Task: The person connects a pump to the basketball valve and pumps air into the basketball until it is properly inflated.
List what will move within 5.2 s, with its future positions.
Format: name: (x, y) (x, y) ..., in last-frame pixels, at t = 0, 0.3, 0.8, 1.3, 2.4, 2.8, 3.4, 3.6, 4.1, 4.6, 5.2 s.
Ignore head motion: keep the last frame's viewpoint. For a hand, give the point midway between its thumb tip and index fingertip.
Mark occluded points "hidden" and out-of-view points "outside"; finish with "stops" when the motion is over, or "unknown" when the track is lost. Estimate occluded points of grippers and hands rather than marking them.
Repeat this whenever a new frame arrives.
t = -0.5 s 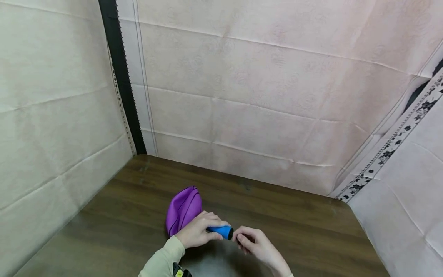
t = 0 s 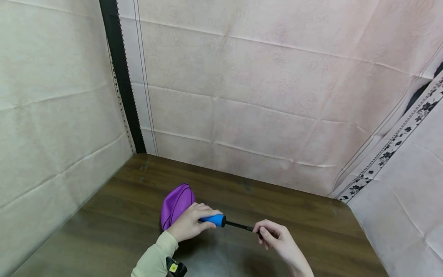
blue and black hand pump: (216, 220) (216, 221) (219, 223) (223, 226) (216, 219) (215, 219) (225, 229) (224, 229) (220, 223) (218, 222) (221, 228)
left hand: (217, 220) (218, 222) (220, 223) (225, 226) (218, 219) (217, 219) (227, 229) (225, 228) (222, 223) (220, 222) (223, 228)
right hand: (256, 231) (256, 233) (259, 234) (253, 233) (260, 233) (257, 232) (237, 233) (240, 233) (245, 232) (245, 231) (230, 236)

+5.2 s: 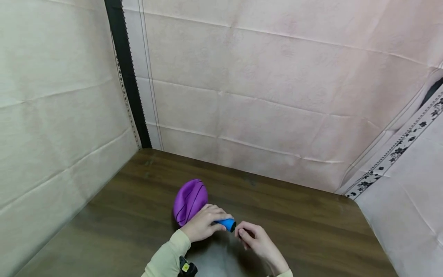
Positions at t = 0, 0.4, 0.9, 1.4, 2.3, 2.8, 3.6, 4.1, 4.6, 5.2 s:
purple basketball: (190, 202) (180, 199) (189, 204) (188, 203) (186, 203) (188, 204) (190, 205) (192, 205) (188, 203) (191, 206)
blue and black hand pump: (226, 224) (219, 210) (232, 222) (229, 217) (229, 218) (230, 214) (232, 216) (231, 213) (224, 207) (231, 215)
left hand: (228, 224) (222, 212) (232, 220) (231, 218) (230, 217) (232, 214) (232, 217) (234, 212) (227, 207) (232, 214)
right hand: (236, 233) (259, 227) (244, 226) (246, 226) (240, 224) (246, 221) (242, 221) (254, 218) (265, 216) (252, 220)

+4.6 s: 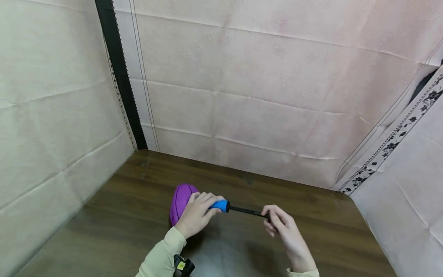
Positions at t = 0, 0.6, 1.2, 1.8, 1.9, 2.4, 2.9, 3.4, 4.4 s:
blue and black hand pump: (220, 205) (227, 213) (217, 213) (217, 208) (220, 209) (221, 210) (224, 214) (223, 208) (229, 215)
left hand: (223, 206) (229, 212) (220, 212) (223, 210) (223, 209) (223, 210) (226, 213) (226, 208) (230, 213)
right hand: (261, 213) (248, 218) (245, 221) (254, 216) (257, 215) (243, 215) (234, 217) (251, 213) (243, 219)

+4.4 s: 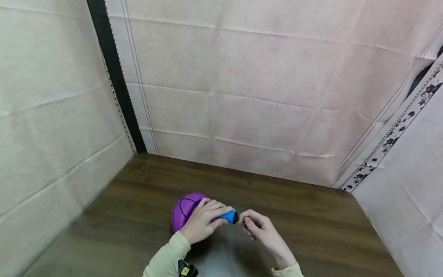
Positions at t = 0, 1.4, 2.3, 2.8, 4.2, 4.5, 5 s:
purple basketball: (188, 212) (182, 207) (185, 209) (180, 206) (182, 208) (186, 210) (181, 210)
blue and black hand pump: (228, 216) (216, 205) (222, 211) (216, 204) (220, 208) (226, 214) (220, 210)
left hand: (229, 214) (221, 205) (225, 210) (219, 204) (223, 209) (228, 214) (223, 210)
right hand: (243, 219) (252, 211) (239, 216) (257, 216) (255, 218) (239, 219) (261, 217)

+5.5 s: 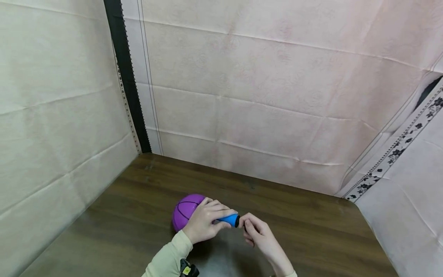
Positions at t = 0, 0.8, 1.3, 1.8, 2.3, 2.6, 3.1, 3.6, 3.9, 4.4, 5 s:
blue and black hand pump: (230, 220) (232, 218) (227, 212) (232, 211) (241, 216) (234, 211) (238, 216) (234, 213) (237, 216) (235, 214) (230, 212)
left hand: (233, 220) (234, 218) (230, 211) (234, 210) (242, 215) (237, 210) (241, 214) (237, 212) (238, 214) (236, 213) (233, 212)
right hand: (240, 224) (244, 224) (253, 220) (258, 217) (252, 216) (273, 215) (251, 215) (261, 216) (251, 216) (250, 216) (262, 219)

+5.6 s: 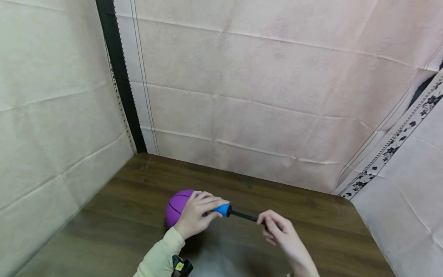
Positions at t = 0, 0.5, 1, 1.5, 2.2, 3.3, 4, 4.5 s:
purple basketball: (183, 209) (187, 211) (186, 212) (186, 211) (187, 212) (199, 216) stops
blue and black hand pump: (222, 209) (229, 218) (228, 215) (227, 214) (231, 217) (241, 220) (243, 224) (245, 226)
left hand: (226, 210) (231, 217) (230, 214) (230, 213) (234, 217) (219, 212) stops
right hand: (258, 221) (240, 224) (253, 221) (251, 222) (240, 214) (244, 223) (246, 228) (247, 229)

